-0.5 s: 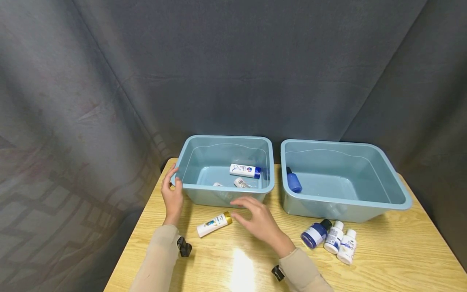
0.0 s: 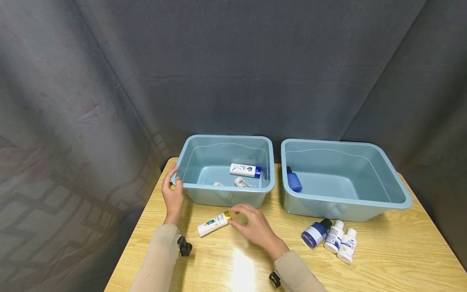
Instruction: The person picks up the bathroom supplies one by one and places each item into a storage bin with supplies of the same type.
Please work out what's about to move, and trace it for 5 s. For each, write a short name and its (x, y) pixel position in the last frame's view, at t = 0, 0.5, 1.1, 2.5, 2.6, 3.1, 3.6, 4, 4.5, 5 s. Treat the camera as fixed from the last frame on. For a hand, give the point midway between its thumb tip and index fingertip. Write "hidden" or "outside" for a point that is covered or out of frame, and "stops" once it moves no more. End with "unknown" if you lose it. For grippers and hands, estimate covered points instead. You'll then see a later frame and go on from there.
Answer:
right hand: (231, 220) (228, 222) (226, 220) (215, 225) stops

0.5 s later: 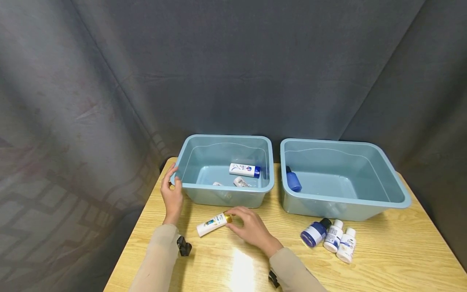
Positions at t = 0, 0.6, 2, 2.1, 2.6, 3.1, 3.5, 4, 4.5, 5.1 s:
right hand: (228, 222) (225, 220) (215, 225) (215, 226) (215, 226) (216, 227) (215, 228) (215, 228) (216, 227) (220, 224)

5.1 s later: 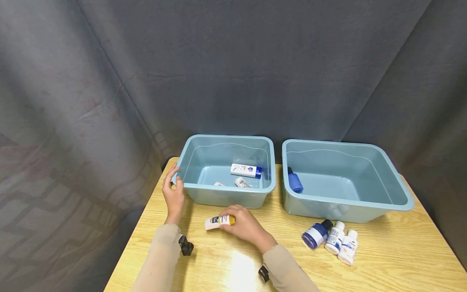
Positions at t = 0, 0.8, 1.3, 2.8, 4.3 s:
white Pantene bottle with gold cap: (220, 221) (221, 221) (223, 217) (230, 200) (244, 182)
right hand: (221, 224) (222, 225) (223, 221) (232, 205) (246, 185)

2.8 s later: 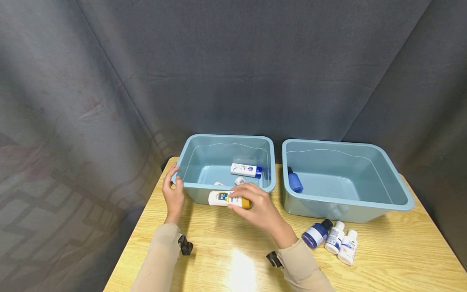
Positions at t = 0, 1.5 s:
white Pantene bottle with gold cap: (230, 200) (244, 182)
right hand: (232, 205) (246, 185)

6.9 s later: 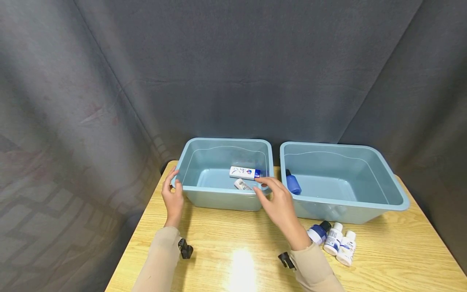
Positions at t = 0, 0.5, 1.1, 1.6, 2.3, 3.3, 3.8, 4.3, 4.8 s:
left hand: (178, 177) (178, 176) (178, 175) (176, 173) (180, 174) (211, 174) (228, 175) (245, 175) (266, 177)
right hand: (257, 186) (264, 192) (277, 197) (286, 201) (307, 204) (334, 210) (344, 213) (354, 218) (360, 220)

